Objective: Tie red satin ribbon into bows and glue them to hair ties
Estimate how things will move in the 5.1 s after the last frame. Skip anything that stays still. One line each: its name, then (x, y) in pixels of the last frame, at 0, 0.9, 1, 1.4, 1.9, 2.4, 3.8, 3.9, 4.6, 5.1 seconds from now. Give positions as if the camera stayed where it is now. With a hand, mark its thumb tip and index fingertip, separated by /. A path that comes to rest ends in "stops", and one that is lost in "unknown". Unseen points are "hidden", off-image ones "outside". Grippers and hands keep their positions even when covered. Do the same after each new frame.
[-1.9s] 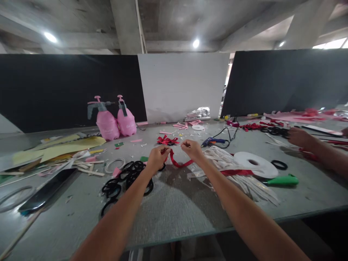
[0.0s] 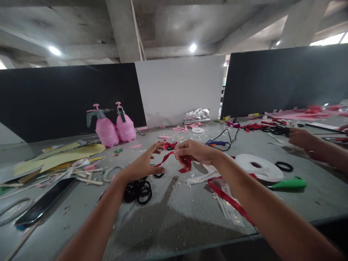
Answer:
red satin ribbon: (174, 154) (174, 154) (172, 149) (173, 145) (169, 151) (169, 150) (173, 151) (173, 153) (166, 163) (170, 153)
left hand: (165, 162)/(167, 145) (173, 152)/(168, 159) (170, 149)/(163, 157) (159, 140)/(163, 147) (163, 145)/(166, 150) (166, 149)/(166, 147) (173, 158)/(170, 147) (173, 159)/(172, 149) (168, 156)/(167, 149) (169, 155)/(167, 155)
right hand: (175, 153)/(178, 160) (179, 149)/(176, 157) (176, 148)/(179, 156) (192, 137)/(185, 140) (176, 148)/(175, 147) (177, 149)/(176, 150) (176, 151)/(176, 151) (175, 152)/(176, 151) (171, 160)/(170, 163) (173, 154)/(171, 155)

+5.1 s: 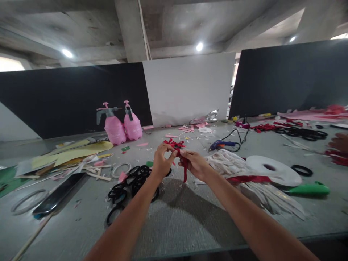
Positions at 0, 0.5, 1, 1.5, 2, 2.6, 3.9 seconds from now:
red satin ribbon: (179, 151) (178, 150) (173, 155) (173, 152) (176, 156) stops
left hand: (177, 153)/(176, 153) (173, 150)/(172, 151) (173, 151)/(168, 149) (172, 149)/(170, 145) (175, 150)/(176, 152) (175, 151)/(172, 146) (174, 149)/(174, 151)
right hand: (181, 151)/(179, 153) (184, 151)/(183, 146) (177, 156)/(175, 153) (183, 152)/(177, 151) (180, 152)/(177, 153) (182, 150)/(181, 149) (183, 151)/(180, 151)

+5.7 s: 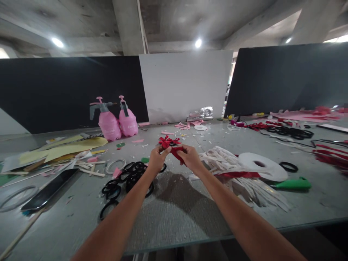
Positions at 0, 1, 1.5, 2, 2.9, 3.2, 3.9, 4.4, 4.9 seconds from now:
blue hot glue gun: (213, 141) (213, 141) (213, 141) (213, 141) (213, 141) (213, 141) (213, 141) (213, 141) (234, 134)
right hand: (177, 151)/(175, 151) (179, 146)/(177, 150) (184, 148)/(181, 153) (183, 144)/(182, 151) (177, 148)/(178, 155) (173, 151)/(173, 157) (182, 146)/(180, 149) (184, 143)/(183, 146) (229, 134)/(234, 132)

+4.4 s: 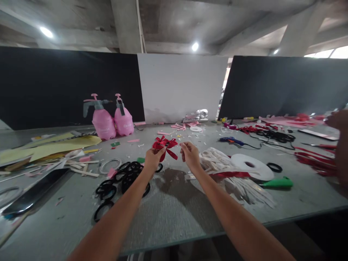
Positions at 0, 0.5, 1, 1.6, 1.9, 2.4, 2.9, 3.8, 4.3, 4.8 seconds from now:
red satin ribbon: (166, 148) (170, 151) (181, 143) (184, 141) (185, 141) (184, 142) (185, 142) (186, 142) (181, 139) (141, 129)
blue hot glue gun: (229, 141) (227, 136) (218, 134) (203, 131) (202, 132) (202, 133) (202, 132) (203, 131) (256, 97) (209, 137)
left hand: (167, 148)/(165, 150) (169, 148)/(169, 152) (180, 137)/(180, 142) (184, 136)/(182, 140) (185, 137)/(183, 141) (184, 138)/(183, 141) (185, 138)/(183, 141) (186, 139)/(185, 142) (181, 136)/(180, 139) (138, 127)/(138, 128)
right hand: (181, 144)/(180, 147) (222, 136)/(228, 134) unknown

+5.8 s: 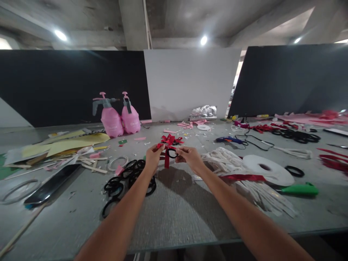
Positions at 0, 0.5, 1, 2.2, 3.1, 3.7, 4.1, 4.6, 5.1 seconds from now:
red satin ribbon: (167, 148) (171, 146) (172, 147) (171, 145) (174, 148) (175, 153) (178, 143) (181, 141) (182, 140)
black hair tie: (172, 153) (173, 152) (174, 153) (173, 152) (176, 156) (176, 159) (179, 148) (183, 143) hidden
left hand: (166, 146)/(165, 147) (168, 146)/(169, 146) (172, 149)/(170, 147) (169, 147)/(163, 142) (171, 148)/(169, 147) (175, 151)/(173, 150) (162, 141)/(158, 136) (136, 150)/(136, 146) (169, 158)/(170, 156)
right hand: (176, 151)/(175, 152) (178, 149)/(179, 151) (176, 152)/(176, 147) (179, 149)/(177, 151) (177, 148)/(175, 152) (177, 152)/(178, 156) (179, 143)/(181, 147) (182, 137)/(186, 139) (218, 152)/(215, 152)

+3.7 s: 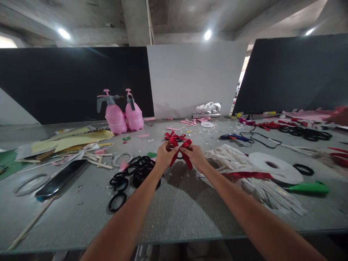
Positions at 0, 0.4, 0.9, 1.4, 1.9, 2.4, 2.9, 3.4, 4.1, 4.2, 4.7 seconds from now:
red satin ribbon: (179, 149) (183, 139) (186, 137) stops
black hair tie: (180, 154) (183, 144) (187, 139) hidden hidden hidden hidden hidden hidden hidden hidden
red satin ribbon: (247, 175) (247, 175) (247, 175) (247, 175) (247, 175) (247, 175) (247, 175) (247, 175) (235, 160) (231, 153) (169, 141)
bunch of white printed ribbons: (245, 174) (245, 174) (245, 174) (245, 174) (238, 172) (233, 171) (233, 170) (235, 171) (239, 173) stops
left hand: (179, 147)/(177, 146) (166, 136)/(162, 132) (140, 145)/(141, 142) (173, 153)/(175, 151) (213, 163)/(214, 158) (209, 154)/(210, 154) (210, 152)/(211, 146) (206, 165)/(215, 153) (228, 151)/(225, 152) (224, 137)/(222, 140) (179, 127)/(175, 133)
right hand: (181, 148)/(182, 152) (183, 139)/(185, 143) (186, 133)/(190, 135) (223, 148)/(220, 148) (235, 145)/(232, 144) (231, 162)/(227, 161) (220, 144)/(221, 147) unknown

